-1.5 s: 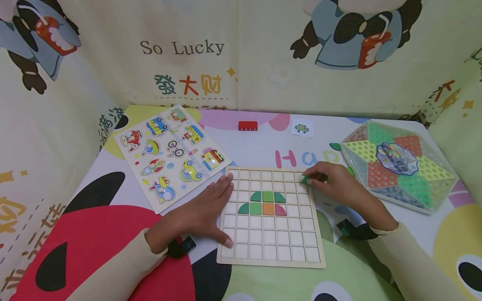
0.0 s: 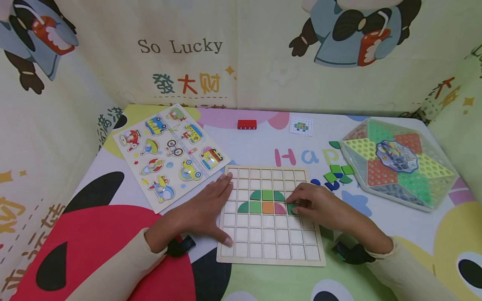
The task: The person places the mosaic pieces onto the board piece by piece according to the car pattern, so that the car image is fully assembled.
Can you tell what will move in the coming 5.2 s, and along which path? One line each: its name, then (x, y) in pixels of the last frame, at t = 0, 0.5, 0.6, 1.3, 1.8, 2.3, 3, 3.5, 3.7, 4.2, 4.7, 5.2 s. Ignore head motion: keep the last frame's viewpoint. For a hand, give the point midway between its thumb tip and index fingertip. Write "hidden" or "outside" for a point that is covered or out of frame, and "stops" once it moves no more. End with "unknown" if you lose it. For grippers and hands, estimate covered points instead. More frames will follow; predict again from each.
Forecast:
dark green quarter-circle tile: (346, 179) (346, 179) (346, 179) (346, 179) (346, 179) (346, 179) (342, 183) (343, 187) (342, 187) (340, 188) (327, 190) (296, 194)
right hand: (290, 209) (288, 207) (288, 206) (313, 191) (347, 176) (351, 177) (342, 187) (345, 192) (345, 193) (342, 191) (329, 192) (298, 195)

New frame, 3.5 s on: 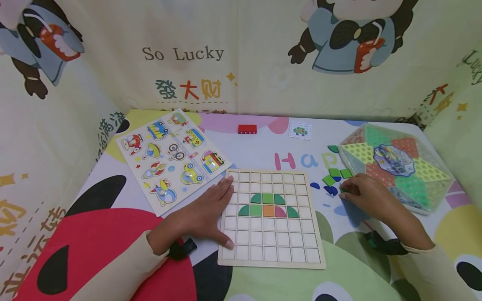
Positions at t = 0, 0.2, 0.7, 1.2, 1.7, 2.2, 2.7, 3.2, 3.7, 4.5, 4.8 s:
dark green quarter-circle tile: (342, 190) (341, 190) (339, 190) (326, 193) (296, 196) (265, 212) (246, 223) stops
right hand: (344, 195) (343, 196) (341, 194) (328, 194) (298, 198) (263, 214) (244, 223) (240, 221) (241, 221) (247, 216) (271, 203)

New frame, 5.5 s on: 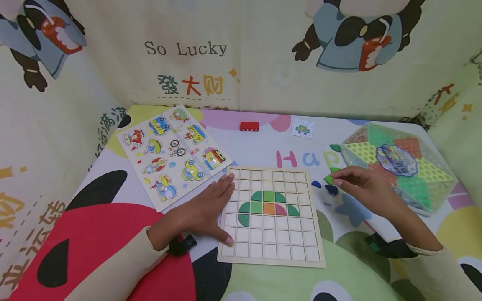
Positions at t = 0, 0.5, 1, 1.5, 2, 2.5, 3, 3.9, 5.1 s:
light green square tile: (335, 170) (335, 170) (335, 171) (334, 172) (333, 171) (328, 171) (314, 175) (276, 198) (255, 221)
right hand: (335, 180) (348, 167) (336, 171) (333, 172) (334, 169) (330, 168) (317, 174) (278, 198) (254, 221)

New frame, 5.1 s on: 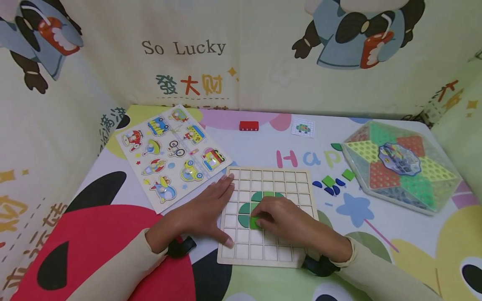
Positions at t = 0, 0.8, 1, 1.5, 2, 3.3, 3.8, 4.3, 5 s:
right hand: (253, 222) (254, 217) (264, 208) (295, 193) (319, 180) (326, 180) (328, 182) stops

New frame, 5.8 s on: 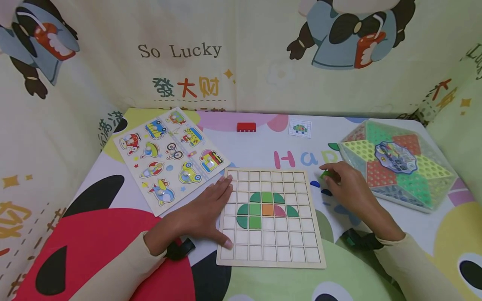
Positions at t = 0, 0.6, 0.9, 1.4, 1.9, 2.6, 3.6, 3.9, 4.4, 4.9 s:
light green square tile: (325, 175) (310, 182) (300, 191) (280, 218) (269, 224) stops
right hand: (325, 175) (310, 183) (299, 194) (280, 217) (268, 226) (267, 224) (316, 185) (332, 176) (347, 170) (341, 173)

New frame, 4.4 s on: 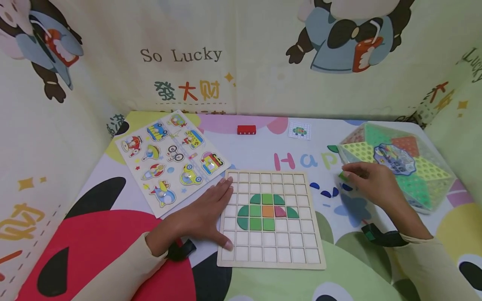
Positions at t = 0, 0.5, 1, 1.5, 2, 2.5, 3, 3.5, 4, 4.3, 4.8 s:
light green square tile: (344, 176) (340, 174) (333, 172) (330, 173) (330, 173) (328, 171) (314, 178) (302, 186) (290, 200) (286, 202) (280, 221)
right hand: (346, 172) (340, 174) (334, 171) (331, 174) (329, 175) (329, 171) (316, 177) (303, 186) (289, 201) (287, 205) (282, 221)

